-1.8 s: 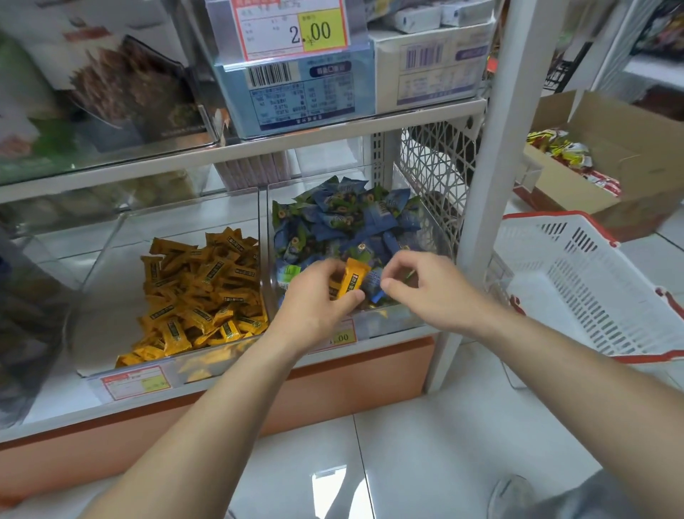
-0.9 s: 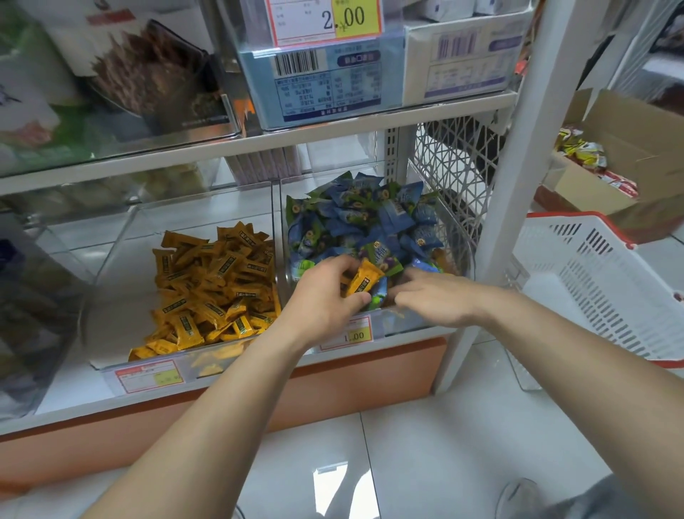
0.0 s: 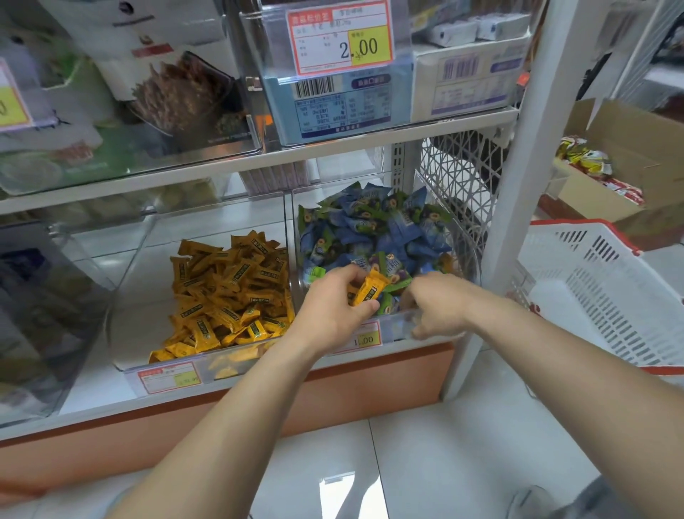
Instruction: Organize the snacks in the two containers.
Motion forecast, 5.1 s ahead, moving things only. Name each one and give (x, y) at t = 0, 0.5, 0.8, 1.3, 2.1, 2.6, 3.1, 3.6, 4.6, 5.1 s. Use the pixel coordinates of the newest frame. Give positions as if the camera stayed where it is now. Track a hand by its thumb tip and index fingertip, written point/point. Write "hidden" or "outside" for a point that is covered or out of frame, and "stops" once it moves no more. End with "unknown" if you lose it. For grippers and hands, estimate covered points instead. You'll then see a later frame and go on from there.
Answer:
small bunch of yellow candies: (370, 287) (364, 274) (372, 271) (355, 272) (356, 285) (355, 275) (312, 271) hidden hidden hidden
yellow wrapped candy: hidden (425, 280) (398, 260) hidden hidden hidden hidden hidden hidden hidden
yellow wrapped candy: hidden hidden hidden hidden hidden (412, 255) (331, 257) hidden hidden hidden
left hand: (380, 298)/(372, 282) (380, 280)/(371, 254) (379, 261)/(384, 241) (374, 268)/(366, 252) (374, 287)/(370, 265) (374, 276)/(366, 252) (352, 268)/(340, 252) (283, 274)/(273, 248) (383, 297)/(377, 268) (375, 299)/(370, 276)
right hand: (410, 334)/(416, 319) (424, 283)/(405, 267) (404, 274)/(402, 248) (423, 255)/(412, 249) (394, 291)/(409, 288) (416, 246)/(411, 244) (349, 243)/(349, 239) (367, 280)/(362, 265) (406, 279)/(402, 266) (386, 293)/(386, 279)

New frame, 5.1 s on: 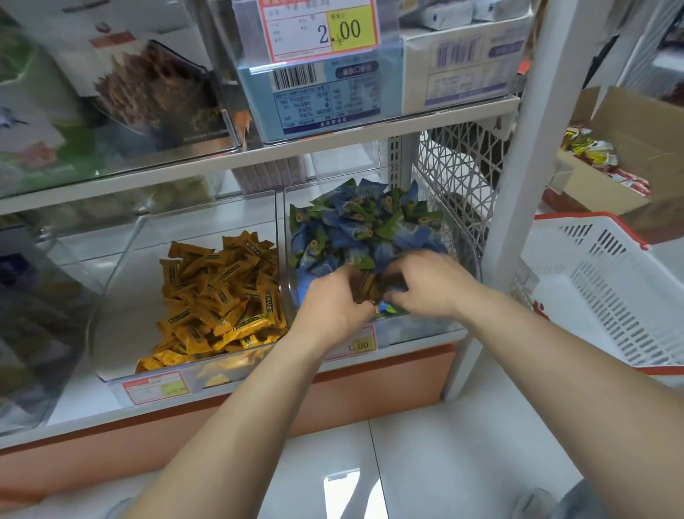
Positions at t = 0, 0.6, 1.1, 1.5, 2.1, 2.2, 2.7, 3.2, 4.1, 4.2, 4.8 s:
yellow wrapped candy: (371, 287) (367, 277) (332, 271) (325, 279) (324, 261) hidden hidden hidden hidden hidden hidden
yellow wrapped candy: hidden hidden hidden hidden (349, 257) (341, 245) hidden hidden hidden hidden hidden
left hand: (370, 302)/(366, 278) (382, 283)/(364, 261) (334, 272)/(339, 250) (332, 280)/(335, 261) (318, 236)/(322, 235) (335, 242)/(332, 240) (255, 287)/(244, 259) (396, 288)/(389, 256) (390, 299)/(384, 283) stops
right hand: (382, 295)/(382, 280) (391, 289)/(380, 261) (369, 282)/(355, 280) (353, 295)/(343, 278) (358, 250)/(353, 235) (343, 258)/(339, 243) (337, 290)/(333, 281) (421, 281)/(422, 270) (404, 286)/(432, 265) (400, 286)/(426, 267) (408, 285)/(419, 282)

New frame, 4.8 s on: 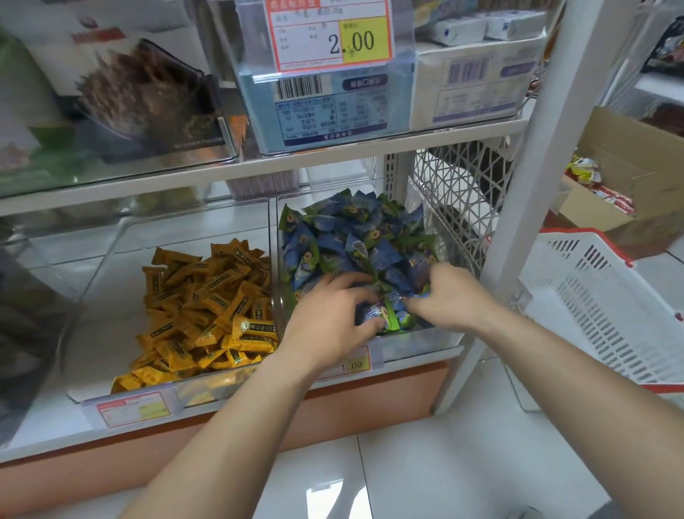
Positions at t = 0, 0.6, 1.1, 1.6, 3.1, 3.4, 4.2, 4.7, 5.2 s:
pair of yellow candies: hidden (421, 261) (377, 268) (264, 263) hidden hidden hidden hidden hidden
yellow wrapped candy: hidden hidden hidden hidden (293, 282) (293, 282) (299, 284) (306, 285) (281, 263)
left hand: (384, 316)/(378, 297) (389, 315)/(382, 295) (368, 251)/(384, 254) (282, 257)/(269, 236) (295, 308)/(273, 255) (292, 313)/(275, 262) (294, 314)/(270, 257) (295, 314)/(271, 258) (301, 268)/(282, 224)
right hand: (405, 301)/(416, 298) (422, 265)/(415, 238) (387, 282)/(378, 246) (333, 292)/(335, 271) (333, 291)/(348, 276) (314, 306)/(311, 282) (295, 316)/(291, 263) (296, 303)/(290, 292) (287, 250)/(292, 244)

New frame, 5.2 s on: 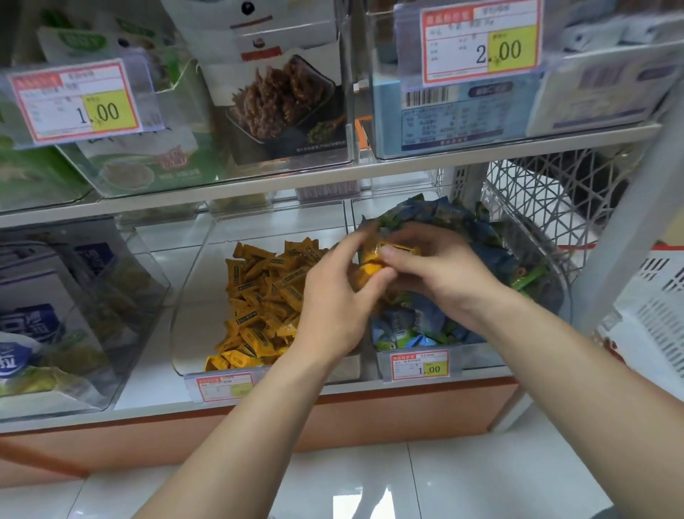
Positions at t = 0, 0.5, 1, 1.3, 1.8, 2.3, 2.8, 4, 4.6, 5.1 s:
yellow wrapped candy: hidden (378, 297) (381, 275) (383, 260) hidden hidden hidden hidden hidden hidden
left hand: (393, 268)/(375, 225) (309, 288)/(302, 267) (352, 292)/(351, 276) (374, 280)/(364, 252) (336, 277)/(321, 265) (378, 316)/(357, 266) (377, 309)/(355, 266) (376, 300)/(351, 272) stops
right hand: (382, 250)/(382, 245) (378, 277)/(367, 265) (377, 305)/(367, 308) (394, 257)/(383, 247) (386, 279)/(377, 281) (385, 307)/(389, 293) (398, 274)/(390, 267) (390, 248)/(382, 237) (377, 316)/(376, 284) (373, 314)/(379, 304)

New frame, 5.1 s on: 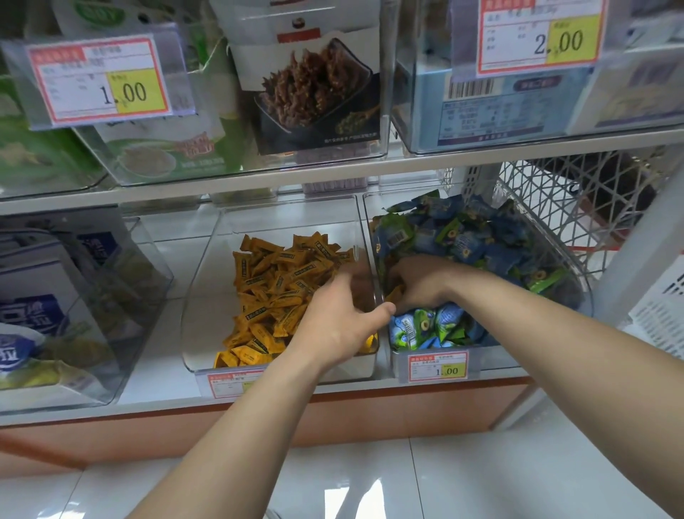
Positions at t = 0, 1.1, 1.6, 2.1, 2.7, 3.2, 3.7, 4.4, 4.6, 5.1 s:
handful of yellow candies: (395, 293) (378, 243) (310, 270) hidden hidden hidden hidden hidden hidden hidden
yellow wrapped candy: hidden hidden hidden hidden hidden hidden (392, 283) (355, 264) (355, 251) (335, 255)
yellow wrapped candy: hidden hidden hidden hidden hidden hidden (423, 293) (407, 267) (403, 259) (347, 260)
left hand: (393, 301)/(367, 266) (378, 245)/(364, 218) (307, 273)/(299, 239) (392, 292)/(366, 267) (391, 295)/(366, 261) (391, 297)/(370, 263) (390, 296)/(368, 263) (368, 260)/(363, 248) (361, 246)/(356, 237) (345, 255)/(336, 244)
right hand: (386, 312)/(392, 302) (389, 222)/(373, 228) (326, 243)/(318, 237) (384, 276)/(392, 260) (394, 279)/(387, 282) (383, 300)/(380, 294) (391, 262)/(396, 266) (410, 294)/(418, 292) (397, 242)/(394, 240) (379, 265)/(386, 278)

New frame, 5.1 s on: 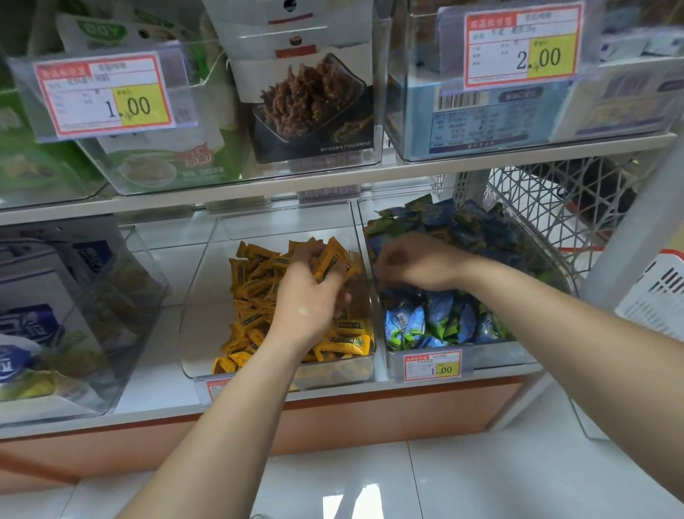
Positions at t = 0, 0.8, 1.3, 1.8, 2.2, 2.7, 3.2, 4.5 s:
few yellow wrapped candies: hidden hidden hidden hidden (434, 238) (431, 230) (428, 222) (295, 246)
left hand: (341, 259)/(332, 249) (341, 265)/(335, 254) (379, 253)/(359, 242) (369, 270)/(343, 238) (393, 283)/(381, 252) (385, 285)/(376, 249) (391, 283)/(374, 249) (308, 238)/(308, 243)
right hand: (374, 269)/(381, 282) (381, 291)/(386, 294) (370, 247)/(374, 247) (449, 235)/(438, 226) (436, 263)/(442, 247) (414, 254)/(421, 249) (414, 241)/(412, 224) (308, 272)/(300, 248)

